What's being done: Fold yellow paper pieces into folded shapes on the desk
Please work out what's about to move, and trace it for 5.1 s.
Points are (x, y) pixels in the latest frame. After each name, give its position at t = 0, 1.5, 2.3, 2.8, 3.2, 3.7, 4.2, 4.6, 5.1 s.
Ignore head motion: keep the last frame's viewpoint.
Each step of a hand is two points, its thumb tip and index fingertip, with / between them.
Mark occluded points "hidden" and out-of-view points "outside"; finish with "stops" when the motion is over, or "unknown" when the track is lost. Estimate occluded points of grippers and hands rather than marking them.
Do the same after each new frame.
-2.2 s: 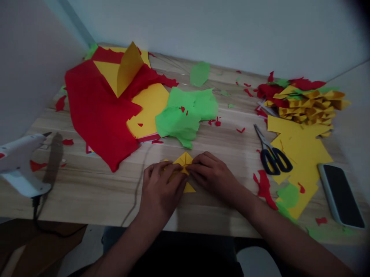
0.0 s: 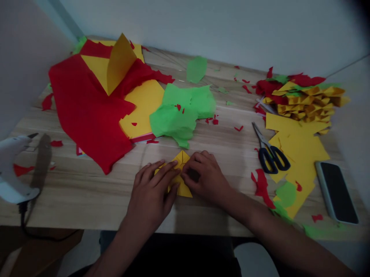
left hand: (175, 184)/(182, 171) (171, 185)/(182, 179) (170, 184)/(186, 173) (181, 190)/(189, 184) (182, 191)/(187, 180) (185, 189)/(187, 186) (184, 188)/(189, 177) stops
right hand: (185, 174)/(185, 174) (191, 168)/(185, 167) (193, 166)/(187, 164) (190, 169)/(189, 161) (191, 174)/(193, 169) (191, 174)/(194, 172) (193, 175)/(194, 173) (194, 173)/(194, 175) (197, 182)/(191, 181)

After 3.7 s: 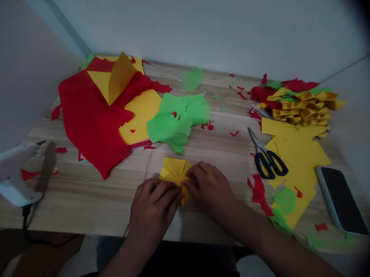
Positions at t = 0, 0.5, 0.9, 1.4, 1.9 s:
left hand: (179, 193)/(181, 190) (179, 193)/(184, 182) (179, 192)/(184, 181) (177, 192)/(184, 182) (177, 191)/(184, 179)
right hand: (186, 179)/(189, 177) (188, 180)/(189, 178) (190, 178)/(189, 180) (192, 187)/(186, 186) (193, 184)/(187, 182)

